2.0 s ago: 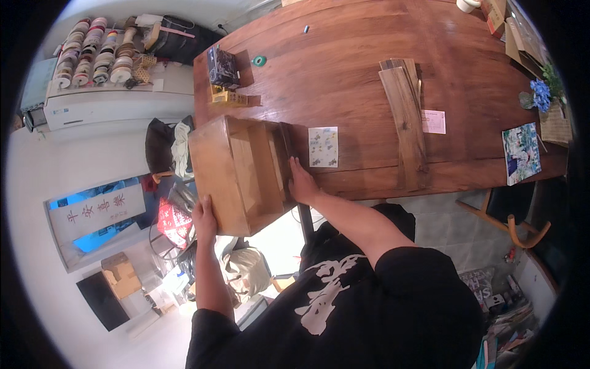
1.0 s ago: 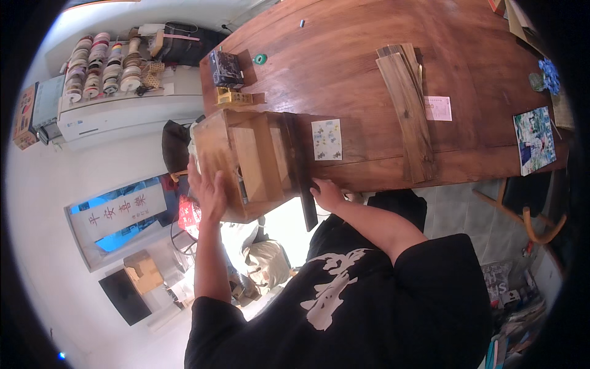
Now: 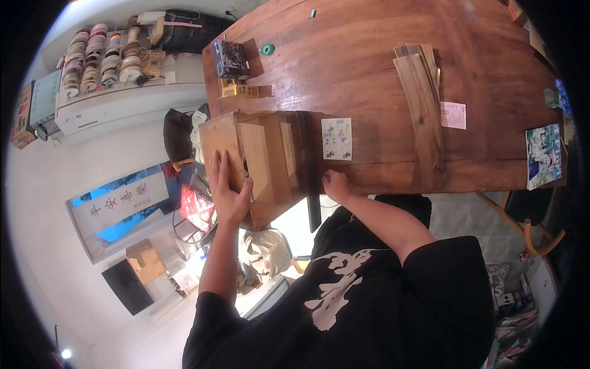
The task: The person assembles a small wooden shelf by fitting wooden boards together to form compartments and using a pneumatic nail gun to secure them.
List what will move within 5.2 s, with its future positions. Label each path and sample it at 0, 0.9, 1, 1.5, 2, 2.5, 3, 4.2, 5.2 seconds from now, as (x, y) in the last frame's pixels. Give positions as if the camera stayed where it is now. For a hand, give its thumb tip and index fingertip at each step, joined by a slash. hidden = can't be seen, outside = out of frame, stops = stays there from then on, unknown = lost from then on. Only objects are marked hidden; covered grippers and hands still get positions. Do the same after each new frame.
wooden shelf frame with divider: (258, 166) (254, 150) (255, 150) (255, 149) (256, 147) (256, 145) (254, 164) (268, 163) (257, 164)
dark wooden plank: (309, 170) (309, 170) (309, 170) (309, 170) (301, 162) (296, 162) (255, 176) (240, 219) (249, 213)
left hand: (248, 181)/(224, 152) (241, 160)/(220, 135) (242, 160)/(220, 136) (242, 156)/(222, 136) (247, 158)/(229, 133) (242, 156)/(219, 128) (222, 196)/(207, 183) (295, 198)/(293, 188) (252, 182)/(247, 175)
right hand: (323, 176)/(324, 175) (325, 178)/(327, 177) (325, 179)/(327, 177) (320, 179)/(322, 174) (308, 186)/(316, 163) (303, 184)/(319, 155) (297, 163)/(322, 131) (280, 197)/(257, 187) (261, 151)/(275, 112)

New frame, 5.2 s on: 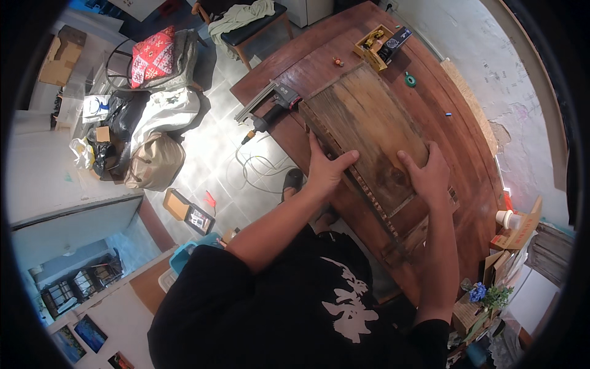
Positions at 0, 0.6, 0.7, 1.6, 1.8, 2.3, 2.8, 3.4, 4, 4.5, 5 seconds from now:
wooden shelf frame with divider: (367, 143) (370, 141) (372, 141) (356, 183) (359, 182) (365, 170) (367, 179) (367, 175) (368, 183) (372, 186) (373, 187)
dark wooden plank: (352, 183) (356, 181) (359, 179) (382, 145) (377, 139) (356, 123) (369, 131) (361, 128) (364, 133) (365, 140) (372, 139)
left hand: (356, 152)/(322, 123) (358, 148)/(321, 120) (360, 147)/(321, 119) (360, 129)/(352, 138) (363, 139)/(357, 143) (325, 156)/(314, 129) (352, 174)/(337, 132) (350, 162)/(337, 126) (352, 166)/(341, 129) (364, 151)/(357, 119) (369, 145)/(370, 109)
right hand: (399, 152)/(424, 148) (392, 171)/(428, 137) (388, 178)/(424, 138) (395, 174)/(403, 125) (392, 159)/(391, 125) (380, 120)/(362, 97) (390, 137)/(396, 124) (386, 131)/(390, 116) (385, 117)/(395, 125) (412, 199)/(426, 196) (416, 213)/(429, 205)

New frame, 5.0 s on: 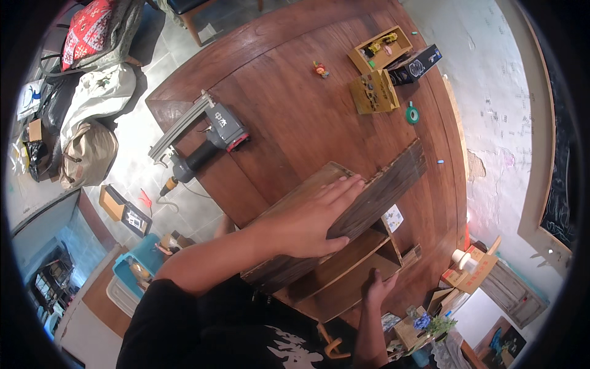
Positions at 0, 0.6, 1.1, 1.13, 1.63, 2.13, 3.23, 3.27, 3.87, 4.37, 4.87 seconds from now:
wooden shelf frame with divider: (334, 256) (340, 267) (332, 268) (332, 268) (331, 259) (332, 260) (327, 259) (326, 258) (325, 254) (329, 258) (331, 260)
dark wooden plank: (348, 220) (346, 215) (340, 209) (339, 209) (336, 210) (338, 210) (328, 193) (327, 192) (325, 190) (326, 195) (332, 207)
gray and red pneumatic nail gun: (212, 135) (212, 135) (212, 135) (212, 135) (216, 130) (219, 125) (240, 246) (239, 244) (243, 235) (249, 239) (209, 119)
left hand: (344, 237)/(359, 179) (340, 230)/(353, 173) (338, 227)/(339, 167) (339, 226)/(338, 166) (206, 154)/(196, 130) (218, 152)/(207, 132) (199, 261)/(238, 225) (199, 256)/(237, 220) (204, 245)/(240, 214) (210, 242)/(242, 221) (212, 147)/(201, 104)
right hand: (376, 270)/(391, 261) (404, 223)/(421, 217) (375, 170)/(410, 159) (376, 171)/(415, 160) (381, 173)/(413, 150) (390, 174)/(413, 153) (372, 166)/(383, 154) (372, 166)/(382, 155) (370, 164)/(376, 159) (372, 166)/(379, 158) (381, 177)/(387, 173)

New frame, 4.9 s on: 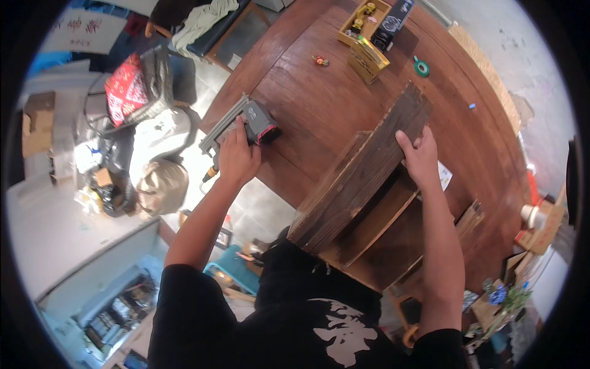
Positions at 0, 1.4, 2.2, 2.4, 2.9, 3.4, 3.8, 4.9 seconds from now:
dark wooden plank: (364, 171) (373, 178) (362, 168) (354, 162) (350, 157) stops
gray and red pneumatic nail gun: (247, 125) (251, 128) (253, 172) (267, 205) (279, 202) (286, 199) (282, 196) (282, 196)
left hand: (256, 146)/(238, 116) (257, 154)/(242, 135) (233, 182)/(248, 158) (239, 221)/(255, 196) (239, 203)/(263, 179) (246, 197)/(268, 176) (242, 194)/(265, 174) (240, 190)/(267, 173)
right hand: (398, 131)/(407, 127) (407, 133)/(414, 130) (394, 129)/(406, 125) (388, 124)/(397, 120) (384, 120)/(396, 117) stops

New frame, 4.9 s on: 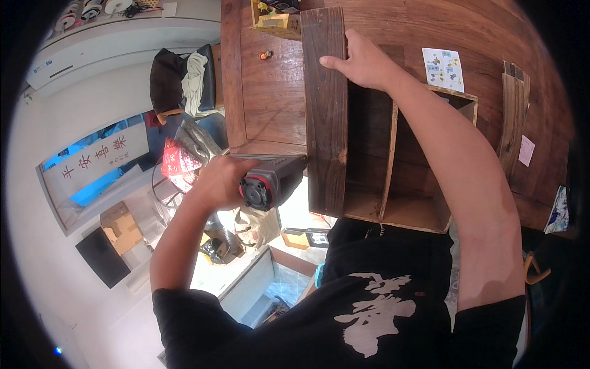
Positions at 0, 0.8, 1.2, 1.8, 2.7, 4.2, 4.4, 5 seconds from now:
gray and red pneumatic nail gun: (271, 180) (273, 178) (270, 176) (271, 167) (269, 155) (269, 127) (270, 124) (270, 102)
left hand: (244, 191)/(258, 169) (244, 191)/(258, 164) (249, 192)/(260, 164) (241, 180)/(256, 156) (245, 170)/(254, 149) (242, 147)/(246, 130) (243, 142)/(245, 127) (245, 118)/(243, 105)

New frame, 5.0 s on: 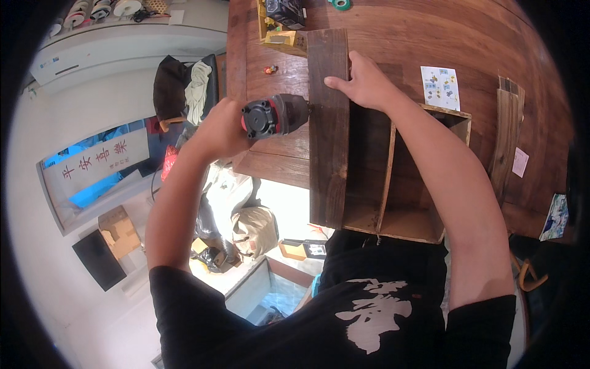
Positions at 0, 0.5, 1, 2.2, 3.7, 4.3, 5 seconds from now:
wooden shelf frame with divider: (387, 171) (388, 170) (389, 170) (391, 168) (335, 255) (353, 192) (358, 143)
dark wooden plank: (329, 127) (329, 128) (330, 128) (364, 131) (490, 160) (445, 82) (414, 131)
gray and red pneumatic nail gun: (274, 116) (274, 103) (274, 104) (271, 145) (258, 159) stops
left hand: (252, 132)/(250, 120) (251, 122)/(250, 111) (250, 123)/(249, 113) (290, 153)/(269, 137) (292, 316)/(245, 288) (272, 309)/(263, 246) (400, 148)/(380, 138)
right hand: (326, 79)/(345, 68) (329, 77)/(349, 72) (329, 75)/(348, 71) (357, 60)/(364, 34) (396, 184)/(388, 169) (374, 140)/(365, 134) (438, 182)/(434, 178)

